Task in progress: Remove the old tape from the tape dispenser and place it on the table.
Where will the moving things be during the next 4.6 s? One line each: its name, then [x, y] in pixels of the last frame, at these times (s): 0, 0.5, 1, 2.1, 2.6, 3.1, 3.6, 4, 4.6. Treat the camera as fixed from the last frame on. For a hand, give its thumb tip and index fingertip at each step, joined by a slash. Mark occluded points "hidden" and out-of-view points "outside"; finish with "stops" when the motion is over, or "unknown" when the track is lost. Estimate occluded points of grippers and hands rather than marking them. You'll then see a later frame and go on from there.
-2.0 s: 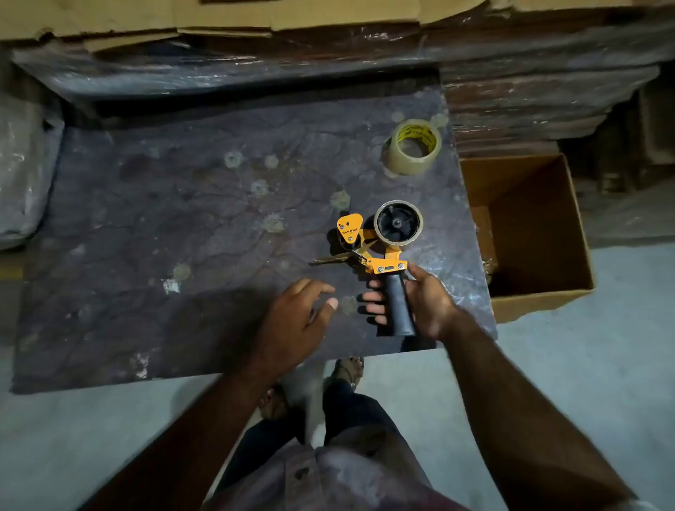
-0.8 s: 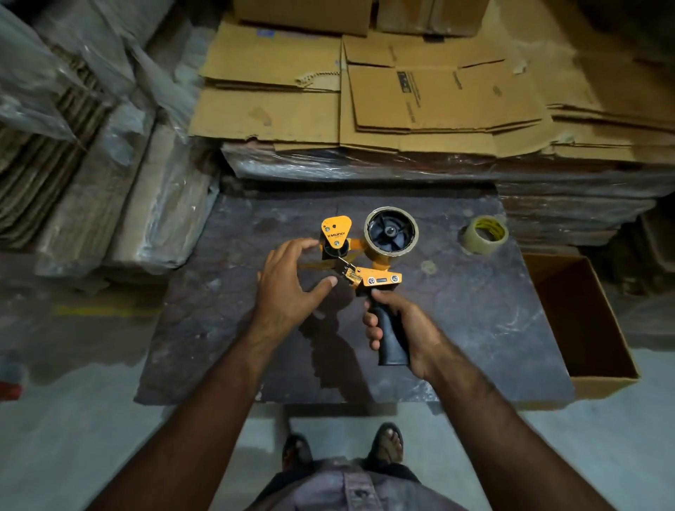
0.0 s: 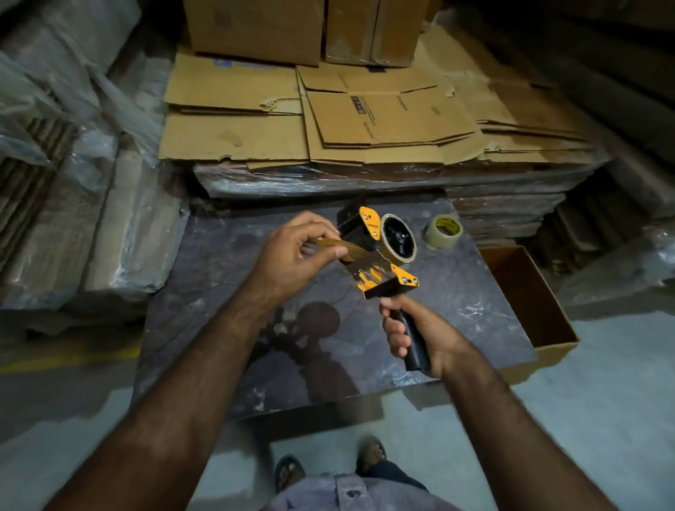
orange and black tape dispenser: [392, 282] [431, 279] [476, 276] [443, 247] [449, 248] [459, 244] [445, 255] [433, 264] [435, 270]
brown tape roll: [397, 238] [433, 236] [482, 236] [447, 209] [459, 208] [472, 205] [450, 208] [437, 216] [433, 225]
left hand: [343, 248]/[339, 245] [373, 246]/[370, 240] [432, 246]/[418, 237] [411, 220]/[402, 244] [434, 259]/[414, 231] [437, 252]/[413, 254] [446, 238]/[419, 207] [456, 233]/[421, 184] [437, 255]/[440, 198]
right hand: [380, 303]/[387, 314] [422, 305]/[429, 311] [467, 301]/[476, 308] [429, 266]/[435, 273] [438, 269]/[436, 273] [455, 267]/[452, 271] [444, 278]/[440, 283] [438, 289]/[434, 294] [441, 295]/[437, 300]

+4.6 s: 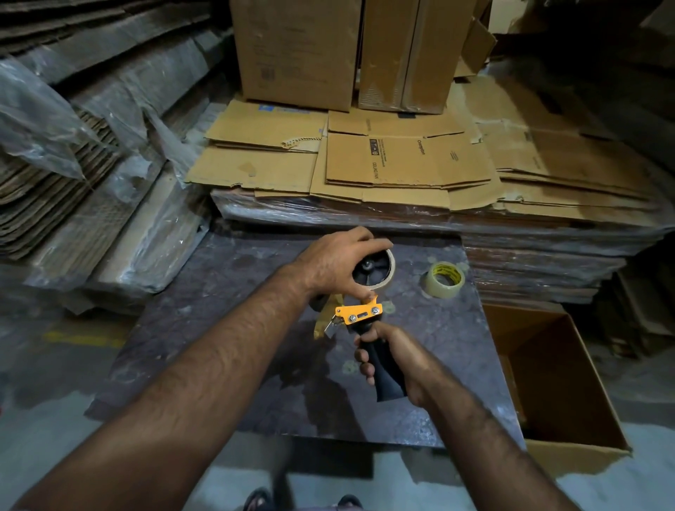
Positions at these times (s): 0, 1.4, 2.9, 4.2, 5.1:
orange and black tape dispenser: [362, 313] [377, 316] [364, 352] [367, 365] [364, 368]
brown tape roll: [370, 267] [383, 269] [378, 320] [380, 323] [372, 284]
left hand: [372, 298]/[388, 240] [345, 262]/[343, 226] [334, 341]/[343, 326] [374, 320]/[369, 309] [375, 274]/[366, 270]
right hand: [363, 341]/[357, 346] [378, 343]/[373, 347] [385, 355]/[396, 345] [384, 330]/[394, 313] [363, 304]/[388, 259]

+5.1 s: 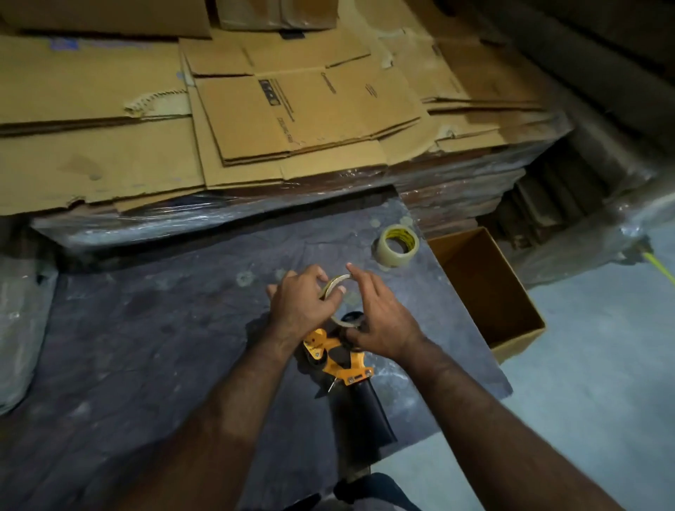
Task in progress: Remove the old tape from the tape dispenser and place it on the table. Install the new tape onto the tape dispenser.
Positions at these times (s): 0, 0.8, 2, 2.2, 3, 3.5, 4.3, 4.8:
brown tape roll: [344, 300] [334, 232] stops
clear tape roll with yellow core: [397, 245] [397, 245] [330, 304] [296, 350] [276, 405] [289, 385] [348, 340] [360, 327]
left hand: [342, 286]/[326, 280] [329, 290]/[315, 276] [331, 321]/[312, 289] [286, 357]/[276, 340] [239, 398]/[239, 387] [217, 417]/[228, 385] [353, 387]/[335, 303] [366, 354]/[341, 297]
right hand: [342, 330]/[353, 262] [329, 253]/[349, 209] [341, 327]/[328, 306] [306, 369]/[291, 342] [276, 437]/[266, 406] [285, 439]/[265, 408] [366, 378]/[366, 301] [375, 348]/[374, 296]

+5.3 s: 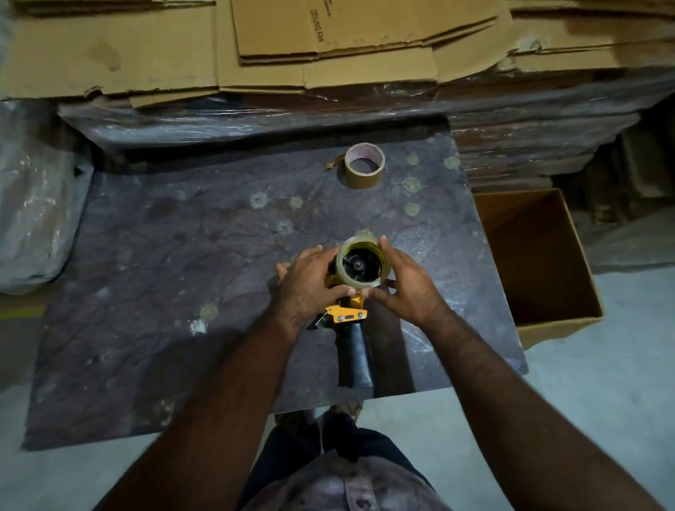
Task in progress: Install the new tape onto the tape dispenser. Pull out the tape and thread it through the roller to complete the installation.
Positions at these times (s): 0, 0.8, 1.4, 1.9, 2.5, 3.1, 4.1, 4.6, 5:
orange and black tape dispenser: [348, 314] [348, 314] [348, 314] [348, 314] [349, 313] [349, 313] [336, 263] [271, 235] [255, 250]
clear tape roll with yellow core: [361, 263] [362, 267] [364, 272] [358, 272] [360, 278] [357, 276] [343, 212] [263, 164] [237, 180]
left hand: [357, 287]/[341, 240] [356, 285]/[343, 238] [355, 277]/[347, 238] [350, 283]/[341, 242] [295, 322]/[305, 272] [287, 342]/[306, 286] [313, 249]/[299, 202] [233, 194]/[222, 197] [187, 232]/[170, 232]
right hand: [360, 290]/[385, 235] [360, 293]/[381, 240] [370, 286]/[383, 242] [365, 289]/[377, 243] [437, 273]/[387, 290] [365, 333]/[329, 345] [330, 290]/[321, 311] [240, 278]/[222, 301] [205, 304]/[178, 332]

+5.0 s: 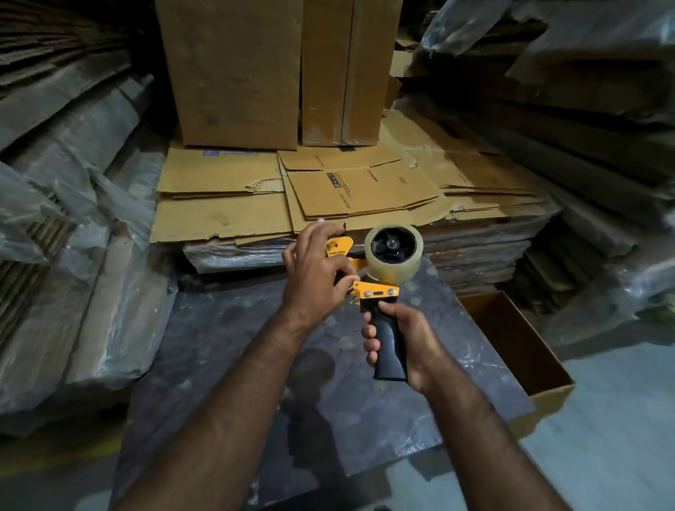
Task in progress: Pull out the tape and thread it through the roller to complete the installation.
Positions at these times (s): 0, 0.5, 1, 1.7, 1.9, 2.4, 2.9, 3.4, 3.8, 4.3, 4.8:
orange and black tape dispenser: [378, 292] [405, 295] [413, 309] [422, 320] [424, 326] [437, 337] [435, 352] [431, 361] [435, 365] [433, 372] [431, 373]
clear tape roll with yellow core: [393, 250] [417, 258] [418, 284] [431, 296] [432, 299] [447, 303] [445, 320] [435, 320] [439, 324] [435, 329] [433, 331]
left hand: [355, 280]/[349, 279] [352, 296]/[344, 295] [347, 297]/[346, 294] [368, 309]/[370, 308] [368, 305]/[369, 304] [389, 300]/[390, 298] [387, 295]/[391, 291] [400, 292]/[402, 288] [400, 298]/[388, 285] [391, 297]/[390, 293] [395, 309]/[390, 297]
right hand: [374, 307]/[366, 320] [400, 311]/[390, 321] [412, 327]/[401, 337] [424, 337]/[411, 346] [429, 344]/[416, 353] [437, 353]/[427, 362] [439, 371]/[430, 381] [432, 378]/[423, 390] [437, 382]/[428, 394] [437, 391]/[427, 405] [436, 395]/[426, 407]

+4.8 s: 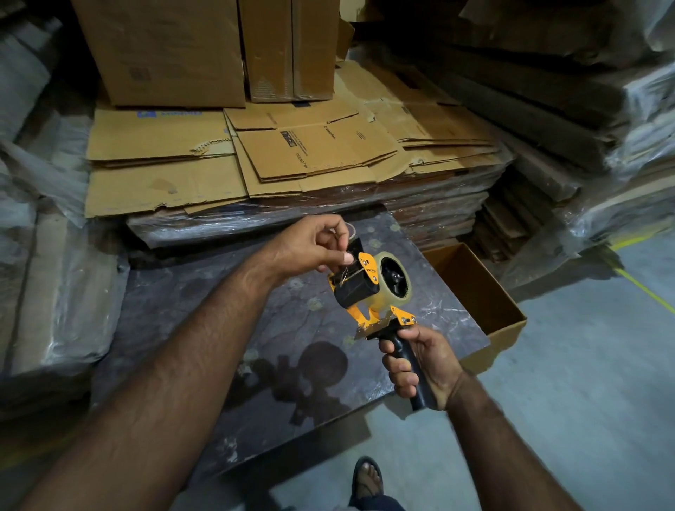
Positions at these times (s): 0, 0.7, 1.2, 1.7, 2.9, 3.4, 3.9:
orange and black tape dispenser: [391, 319] [388, 319] [386, 317] [389, 301] [388, 300] [415, 301] [430, 297]
clear tape roll with yellow core: [389, 278] [385, 278] [386, 276] [390, 265] [341, 291] [370, 312] [390, 311]
left hand: [351, 260]/[345, 249] [341, 257]/[346, 257] [330, 253]/[348, 255] [370, 309]/[351, 243] [309, 261]/[317, 277] [348, 257]/[347, 270] [404, 291]/[389, 300]
right hand: [394, 337]/[386, 350] [391, 337]/[384, 352] [388, 334]/[380, 346] [388, 318]/[379, 331] [387, 325]/[397, 314] [424, 321]/[428, 314] [434, 315]/[437, 297]

